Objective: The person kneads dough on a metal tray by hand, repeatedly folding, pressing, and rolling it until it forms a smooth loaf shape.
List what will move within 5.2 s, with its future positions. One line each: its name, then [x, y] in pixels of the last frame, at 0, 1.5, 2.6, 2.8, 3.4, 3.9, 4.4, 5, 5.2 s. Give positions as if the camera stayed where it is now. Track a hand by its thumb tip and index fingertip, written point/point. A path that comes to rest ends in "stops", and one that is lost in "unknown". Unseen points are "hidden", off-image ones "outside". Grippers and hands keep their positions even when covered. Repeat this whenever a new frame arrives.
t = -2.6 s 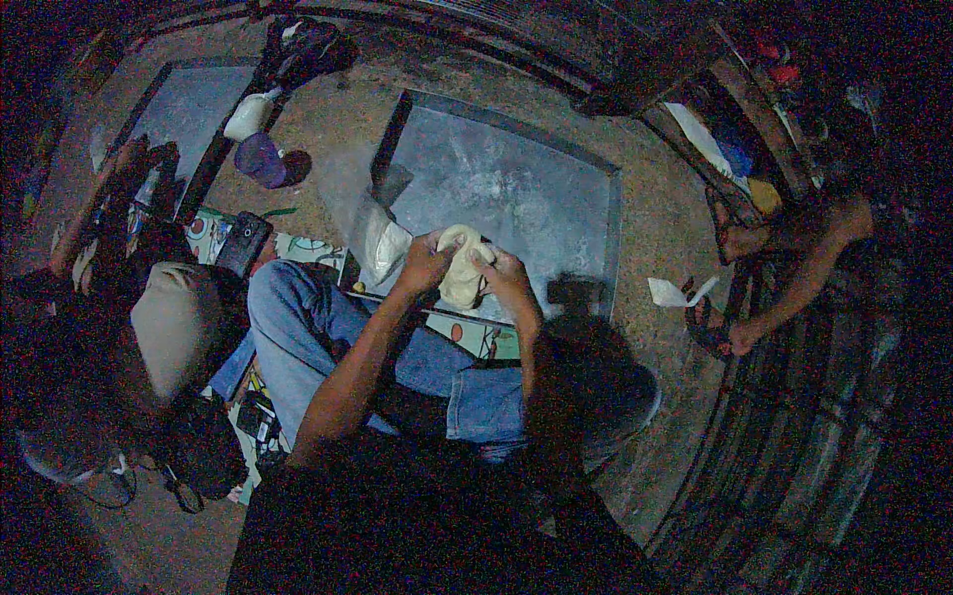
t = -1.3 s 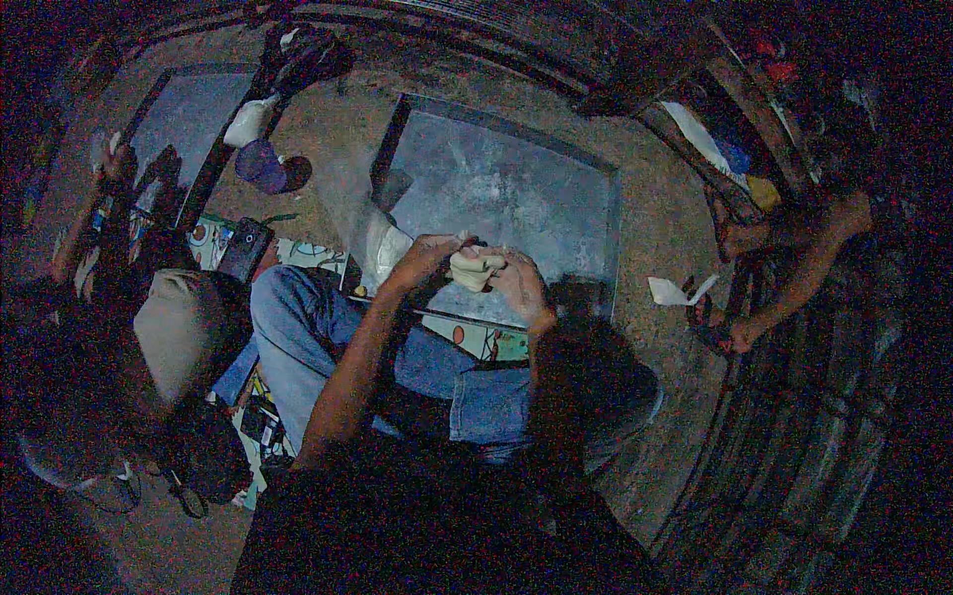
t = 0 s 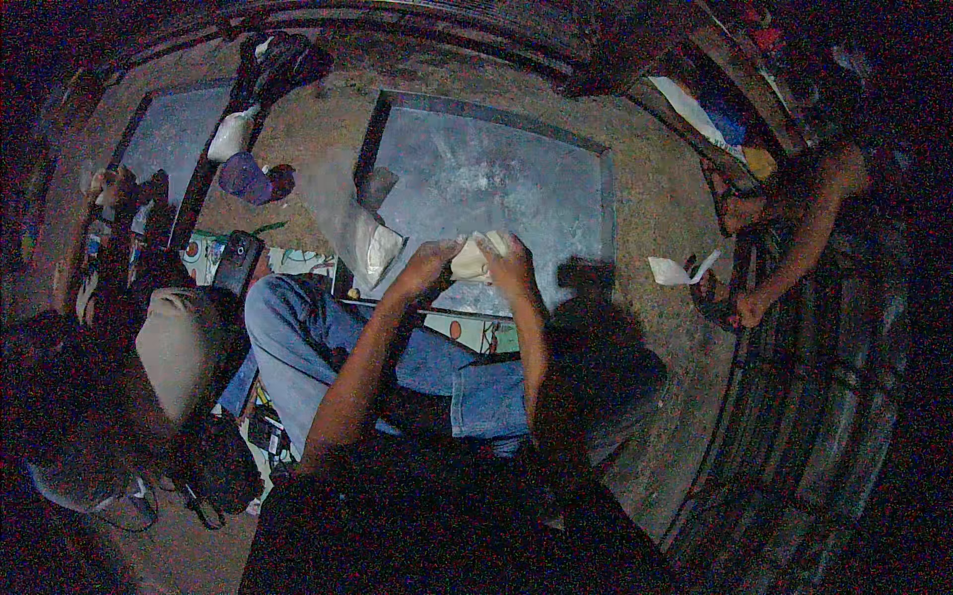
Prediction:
pale dough lump: [472, 259] [475, 252] [468, 256] [472, 257] [459, 248] [466, 246] [478, 245] [479, 241] [475, 236]
left hand: [467, 253]/[467, 258] [472, 263]/[468, 245] [462, 263]/[463, 246] [458, 266]/[462, 243] [448, 256]/[455, 234] [462, 256]/[461, 232] [463, 266]/[468, 240] [466, 258]/[468, 234] [472, 269]/[475, 244]
right hand: [475, 244]/[494, 230] [482, 266]/[487, 247] [480, 266]/[476, 256] [482, 262]/[478, 252] [479, 268]/[481, 216] [475, 246]/[477, 229] [497, 248]/[500, 235] [481, 266]/[481, 238] [482, 265]/[482, 246]

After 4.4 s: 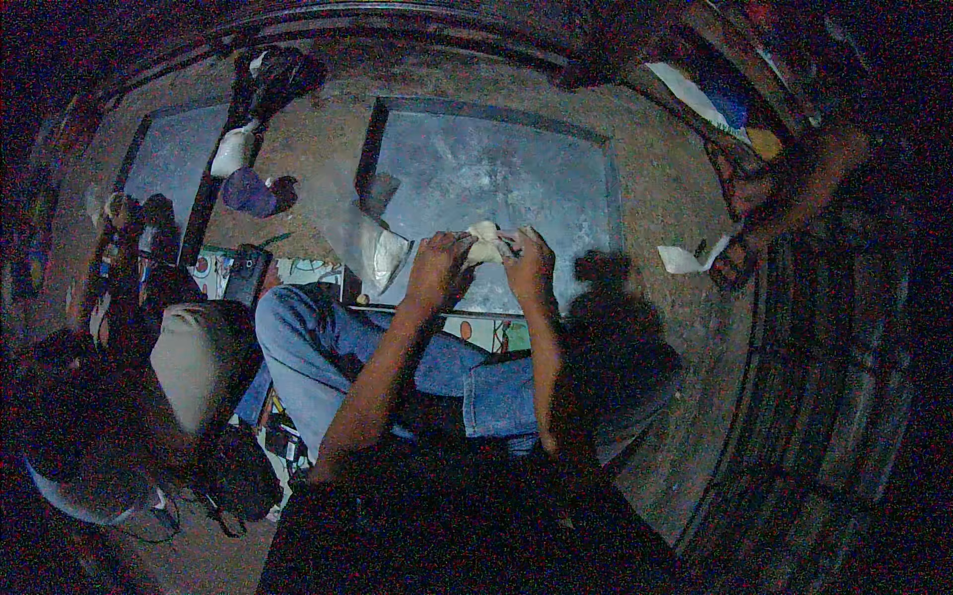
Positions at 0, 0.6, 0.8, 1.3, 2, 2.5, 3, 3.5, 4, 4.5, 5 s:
pale dough lump: [482, 244] [483, 240] [479, 235] [473, 230] [472, 222] [480, 236] [470, 239] [477, 242] [472, 248] [476, 243] [470, 239]
left hand: [468, 266]/[472, 240] [471, 258]/[471, 234] [478, 269]/[479, 243] [484, 267]/[487, 234] [480, 252]/[483, 222] [487, 278]/[481, 260] [470, 292]/[473, 261] [473, 282]/[469, 270] [460, 288]/[453, 277] [476, 284]/[473, 253] [465, 294]/[461, 272]
right hand: [501, 246]/[503, 233] [486, 265]/[485, 237] [487, 264]/[486, 245] [490, 268]/[491, 262] [485, 247]/[480, 235] [484, 246]/[478, 235] [481, 280]/[480, 264] [502, 288]/[502, 283] [518, 284]/[516, 276] [491, 279]/[491, 266] [489, 279]/[485, 267]

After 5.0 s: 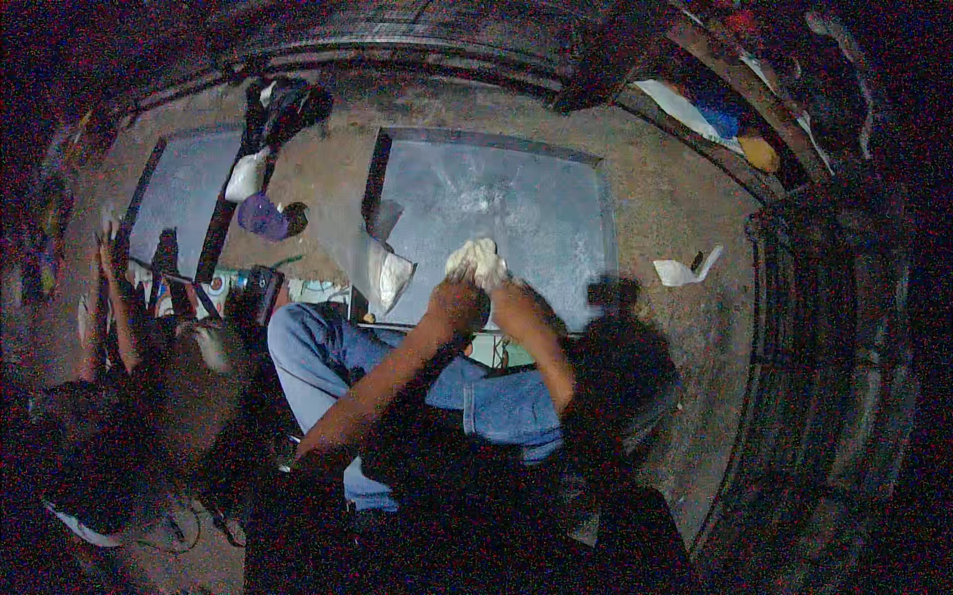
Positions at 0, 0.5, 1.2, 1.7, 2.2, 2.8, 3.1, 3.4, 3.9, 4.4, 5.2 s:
pale dough lump: [476, 262] [480, 261] [475, 255] [492, 246] [474, 259] [490, 249] [483, 249] [488, 254] [489, 255] [479, 256] [476, 247]
left hand: [471, 315]/[468, 295] [480, 305]/[474, 298] [477, 301]/[473, 299] [476, 293]/[473, 291] [482, 293]/[478, 282] [466, 294]/[463, 284] [476, 274]/[473, 255] [479, 279]/[477, 260] [483, 270]/[475, 248] [482, 281]/[476, 264] [489, 277]/[492, 257]
right hand: [495, 301]/[492, 289] [497, 298]/[497, 296] [491, 279]/[495, 277] [499, 270]/[487, 254] [481, 258]/[477, 251] [492, 274]/[495, 269] [496, 255]/[500, 253] [504, 268]/[508, 268] [505, 242]/[494, 237] [513, 271]/[519, 270] [491, 296]/[493, 283]

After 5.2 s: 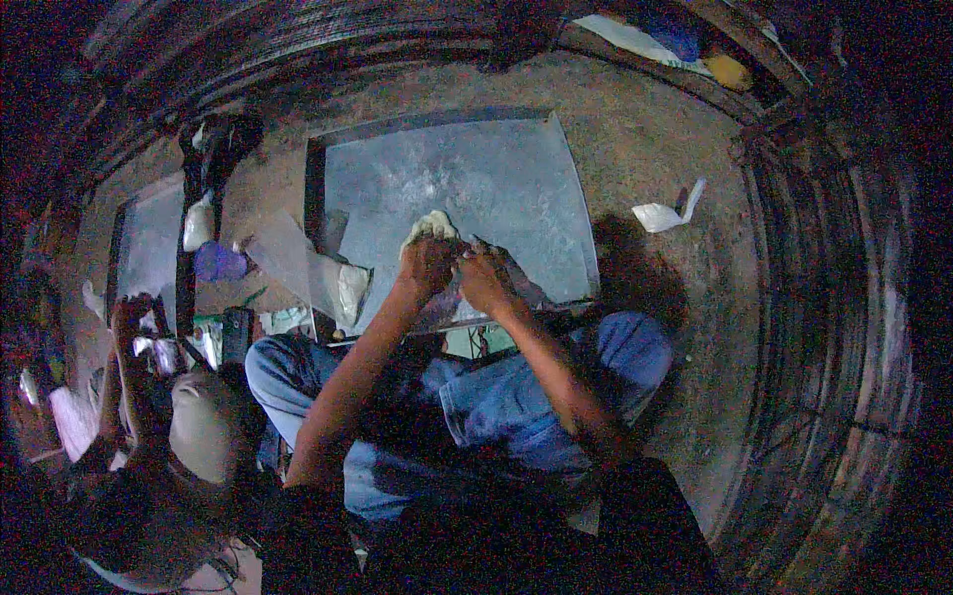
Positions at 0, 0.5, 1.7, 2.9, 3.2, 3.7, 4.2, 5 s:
left hand: [450, 262]/[449, 240] [431, 254]/[439, 237] [445, 300]/[443, 281] [434, 269]/[428, 261] [427, 257]/[425, 251] [412, 269]/[410, 250] [431, 301]/[426, 268] [411, 271]/[402, 259]
right hand: [458, 279]/[458, 266] [445, 280]/[442, 263] [457, 269]/[458, 266] [444, 246]/[445, 242] [451, 270]/[438, 250] [427, 277]/[429, 263] [462, 274]/[445, 259] [472, 229]/[464, 216]

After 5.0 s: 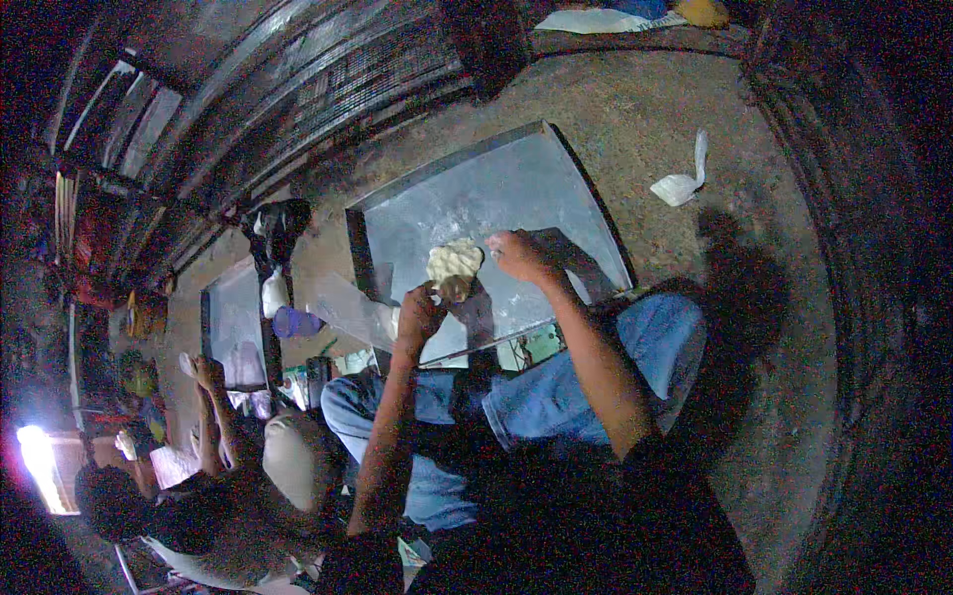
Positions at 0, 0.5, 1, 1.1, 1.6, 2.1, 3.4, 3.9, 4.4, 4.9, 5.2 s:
pale dough lump: [454, 268] [446, 269] [437, 267] [458, 256] [461, 297] [459, 286] [447, 282] [447, 281] [448, 280] [455, 275] [458, 275]
left hand: [454, 303]/[445, 295] [456, 304]/[440, 296] [407, 275]/[393, 273] [431, 255]/[412, 245] [462, 321]/[462, 307] [463, 295]/[449, 275] [452, 305]/[452, 290] [445, 287]/[449, 279] [443, 300]/[444, 287] [455, 287]/[452, 277] [456, 287]/[452, 277]
right hand: [498, 253]/[490, 244] [490, 252]/[478, 242] [479, 252]/[473, 244] [504, 244]/[499, 235] [488, 250]/[483, 242] [467, 285]/[458, 276] [462, 295]/[457, 281] [468, 294]/[453, 271] [459, 299]/[453, 289] [466, 288]/[456, 271] [466, 288]/[459, 272]

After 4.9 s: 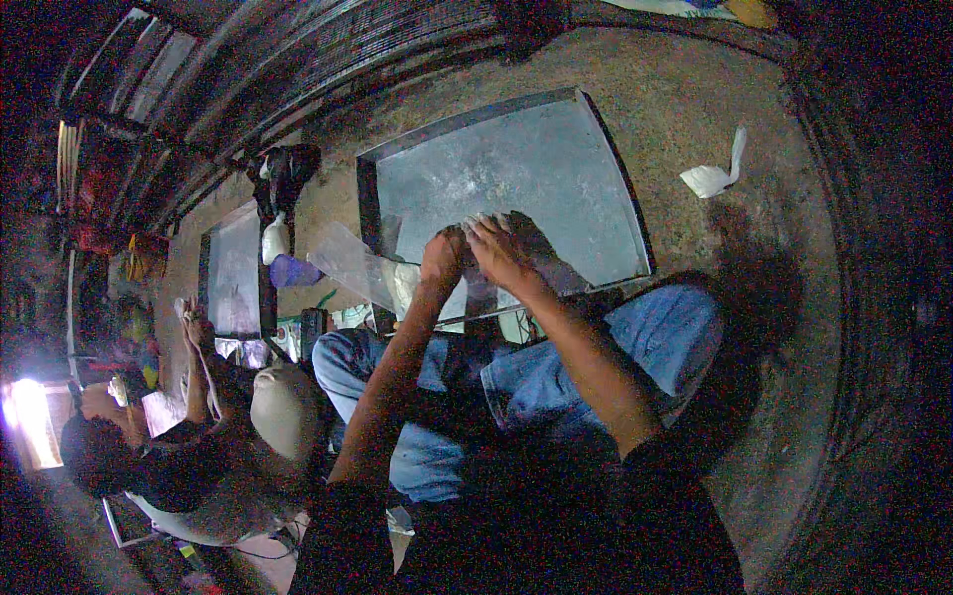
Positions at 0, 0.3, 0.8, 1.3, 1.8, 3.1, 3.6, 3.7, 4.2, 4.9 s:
pale dough lump: [472, 234] [474, 234] [479, 255] [498, 249] [489, 251] [497, 243] [477, 238] [487, 236] [500, 228] [507, 226]
left hand: [470, 246]/[468, 235] [472, 246]/[468, 235] [479, 276]/[476, 252] [500, 260]/[496, 246] [491, 259]/[487, 234] [495, 256]/[491, 237] [480, 258]/[475, 252] [479, 253]/[476, 253] [469, 259]/[479, 247] [466, 271]/[474, 264]
right hand: [482, 249]/[473, 230] [482, 249]/[476, 230] [486, 255]/[485, 242] [507, 254]/[498, 230] [503, 267]/[495, 237] [502, 256]/[501, 233] [483, 251]/[488, 219] [483, 242]/[490, 214] [493, 248]/[502, 224] [507, 254]/[523, 219]

